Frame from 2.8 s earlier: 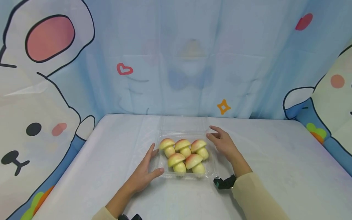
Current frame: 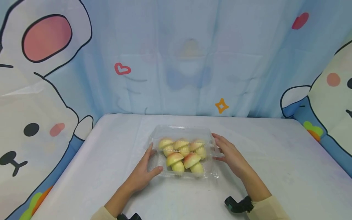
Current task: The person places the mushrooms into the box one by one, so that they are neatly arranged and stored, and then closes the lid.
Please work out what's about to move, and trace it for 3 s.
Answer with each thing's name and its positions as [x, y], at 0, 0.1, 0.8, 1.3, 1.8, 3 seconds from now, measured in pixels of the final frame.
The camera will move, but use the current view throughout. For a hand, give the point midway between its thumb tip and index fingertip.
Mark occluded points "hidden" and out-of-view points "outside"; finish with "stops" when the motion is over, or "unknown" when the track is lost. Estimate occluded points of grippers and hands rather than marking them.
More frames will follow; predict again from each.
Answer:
clear plastic clamshell box lid: [183, 139] [182, 141] [183, 150] [183, 151] stops
left hand: [167, 152] [167, 152] [165, 153] [161, 148] [162, 153] [162, 155]
right hand: [221, 135] [221, 136] [223, 148] [222, 151] [224, 157] [223, 159]

